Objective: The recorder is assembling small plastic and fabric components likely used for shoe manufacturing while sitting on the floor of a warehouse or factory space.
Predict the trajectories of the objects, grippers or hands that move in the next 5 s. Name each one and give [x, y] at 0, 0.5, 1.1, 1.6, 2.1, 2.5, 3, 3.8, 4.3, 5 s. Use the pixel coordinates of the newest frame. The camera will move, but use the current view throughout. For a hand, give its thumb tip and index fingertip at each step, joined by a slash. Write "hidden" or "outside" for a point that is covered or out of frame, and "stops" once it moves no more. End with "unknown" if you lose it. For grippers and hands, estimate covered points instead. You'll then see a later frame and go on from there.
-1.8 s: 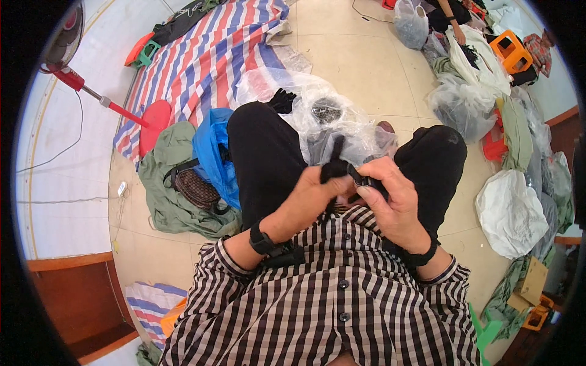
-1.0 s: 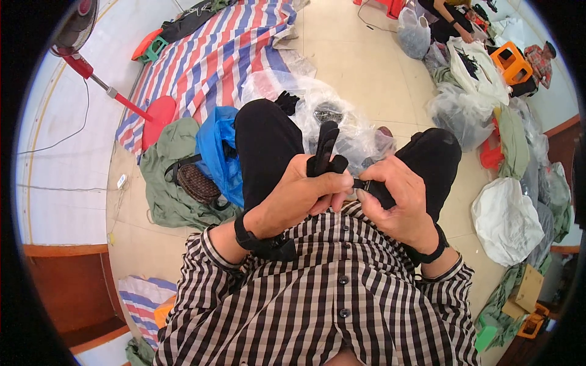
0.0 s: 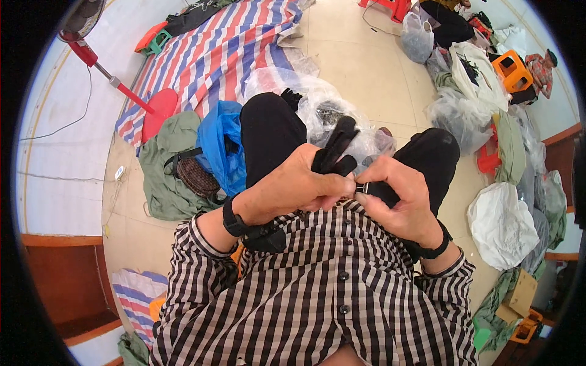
bunch of black straps: [331, 156] [324, 173] [335, 203] [325, 183] [317, 180] [321, 179] [334, 189] [332, 172] [327, 157] [326, 161]
black strap with buckle: [367, 188] [364, 200] [373, 198] [362, 204] [362, 205] [358, 205] [371, 197] [362, 190] [347, 178] [351, 173]
left hand: [352, 186]/[348, 192] [344, 203]/[342, 205] [340, 208]/[337, 203] [346, 201]/[345, 205] [344, 203]/[344, 207] [341, 202]/[339, 203] [343, 202]/[337, 205] [346, 195]/[335, 205] [341, 171]/[335, 181] [343, 182]/[344, 186]
right hand: [363, 195]/[364, 181] [355, 207]/[356, 194] [357, 210]/[355, 199] [356, 211]/[359, 195] [352, 212]/[358, 196] [349, 210]/[354, 196] [352, 204]/[355, 200] [346, 200]/[349, 195] [352, 184]/[350, 167] [354, 177]/[346, 167]

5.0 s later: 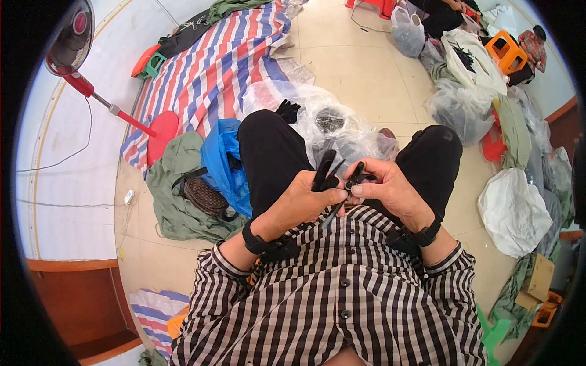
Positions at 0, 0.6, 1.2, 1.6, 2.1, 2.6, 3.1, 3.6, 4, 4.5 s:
bunch of black straps: [324, 174] [318, 172] [321, 165] [319, 165] [327, 166] [325, 166] [329, 167] [337, 188] [325, 197] [319, 215]
black strap with buckle: [351, 183] [349, 175] [346, 149] [347, 154] [354, 152] [348, 154] [350, 156] [351, 162] [347, 179] [350, 200]
left hand: [343, 193]/[345, 197] [340, 189]/[344, 187] [342, 166]/[343, 168] [344, 165]/[346, 165] [350, 168]/[350, 168] [345, 164]/[347, 168] [346, 167]/[346, 169] [349, 174]/[349, 171] [343, 186]/[345, 180] [344, 209]/[343, 201]
right hand: [354, 187]/[345, 177] [362, 164]/[355, 157] [365, 146]/[358, 142] [364, 152]/[363, 163] [370, 144]/[363, 146] [360, 156]/[359, 166] [360, 158]/[361, 170] [363, 152]/[355, 154] [355, 181]/[348, 165] [359, 190]/[358, 190]

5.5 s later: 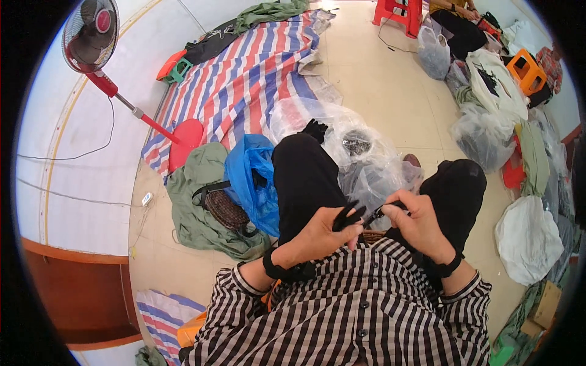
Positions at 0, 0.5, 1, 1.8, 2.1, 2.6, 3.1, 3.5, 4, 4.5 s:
bunch of black straps: [347, 217] [288, 120] [288, 140] [340, 174] [356, 178] [315, 124] [293, 132] [293, 127] [298, 128] [324, 144]
black strap with buckle: [379, 212] [318, 106] hidden hidden hidden hidden hidden hidden hidden hidden
single black strap: hidden hidden hidden [353, 191] [360, 200] [331, 128] [309, 142] [311, 134] [316, 138] [344, 147]
small metal buckle: hidden hidden hidden hidden hidden hidden hidden hidden [355, 144] [364, 153]
left hand: [360, 228]/[362, 228] [296, 128]/[297, 128] [295, 147]/[295, 151] [354, 191]/[372, 184] [368, 190]/[378, 194] [327, 126]/[338, 136] [302, 138]/[313, 144] [306, 130]/[319, 139] [312, 134]/[322, 144] [340, 153]/[349, 158]
right hand: [386, 208]/[390, 208] [386, 189]/[383, 186] [381, 200]/[380, 200] [385, 178]/[382, 175] [373, 181]/[376, 179] [371, 136]/[370, 139] [359, 161]/[356, 159] [354, 166]/[354, 164] [359, 145]/[355, 146] [372, 155]/[361, 142]

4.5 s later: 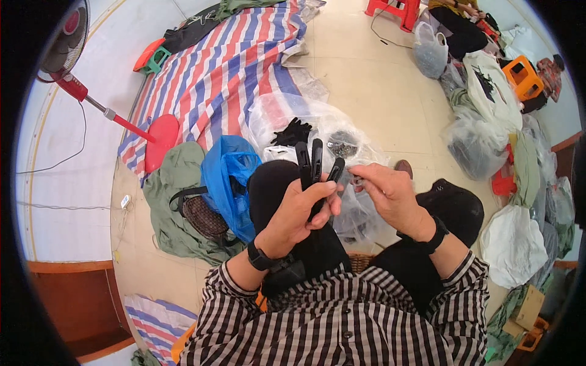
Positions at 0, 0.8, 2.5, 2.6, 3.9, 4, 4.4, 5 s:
bunch of black straps: [310, 171] [346, 229] [346, 249] [346, 248] [288, 218] [291, 221] [349, 271] [344, 244]
single black strap: [334, 175] [370, 234] [361, 255] [361, 254] hidden hidden [359, 278] [359, 252]
small metal buckle: [356, 180] [381, 242] [365, 258] [366, 258] [429, 203] [430, 203] [415, 220] [380, 256]
left hand: [329, 183]/[339, 187] [373, 254]/[374, 255] [362, 263]/[354, 285] [362, 263]/[354, 284] [297, 222]/[304, 234] [298, 223]/[305, 237] [352, 282]/[344, 300] [349, 265]/[348, 270]
right hand: [365, 183]/[354, 168] [394, 246]/[384, 232] [364, 266]/[365, 256] [364, 266]/[366, 256] [432, 208]/[431, 204] [432, 209]/[431, 203] [398, 257]/[396, 243] [380, 265]/[379, 252]

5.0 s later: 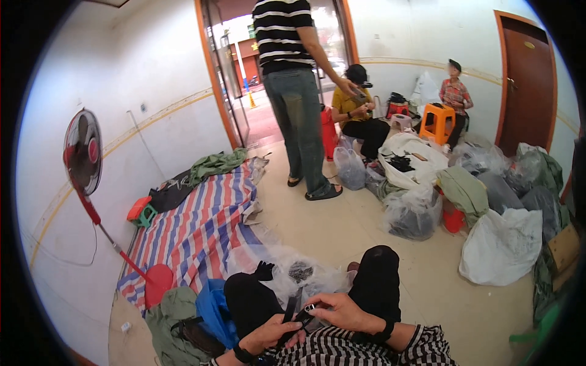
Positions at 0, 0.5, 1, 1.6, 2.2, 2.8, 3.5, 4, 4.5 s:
bunch of black straps: [290, 313] [294, 317] [289, 307] [287, 304] [282, 307] [283, 300] [278, 289] [280, 292] [281, 296]
single black strap: [303, 317] [308, 322] [303, 316] [299, 321] [301, 317] [303, 301] [305, 287] [307, 292] [308, 300]
small metal buckle: [309, 308] [308, 312] [310, 308] [308, 311] hidden hidden [321, 289] [319, 293] [316, 292]
left hand: [299, 326]/[302, 331] [304, 326]/[309, 330] [296, 313]/[301, 321] [298, 316]/[304, 325] [295, 317]/[298, 318] [297, 311]/[298, 315] [293, 296]/[300, 300] [295, 300]/[302, 301] [296, 306]/[301, 307]

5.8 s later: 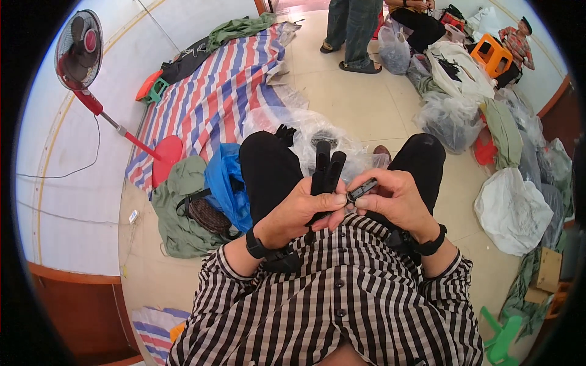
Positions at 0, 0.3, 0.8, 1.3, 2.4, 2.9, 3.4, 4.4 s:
bunch of black straps: [325, 177] [331, 172] [330, 175] [327, 171] [320, 165] [305, 167] [298, 164] [298, 169]
single black strap: [361, 190] [368, 179] [362, 180] [365, 175] [358, 192] [358, 195] [353, 192] [349, 201]
left hand: [344, 195]/[346, 199] [349, 184]/[352, 196] [348, 190]/[353, 199] [347, 185]/[353, 194] [340, 184]/[336, 199] [329, 179]/[332, 193] [324, 177]/[329, 192] [321, 188]/[322, 200]
right hand: [358, 201]/[351, 188] [363, 193]/[358, 181] [359, 193]/[353, 185] [363, 187]/[353, 176] [354, 200]/[352, 186] [352, 203]/[352, 186] [343, 200]/[345, 182] [345, 212]/[343, 192]

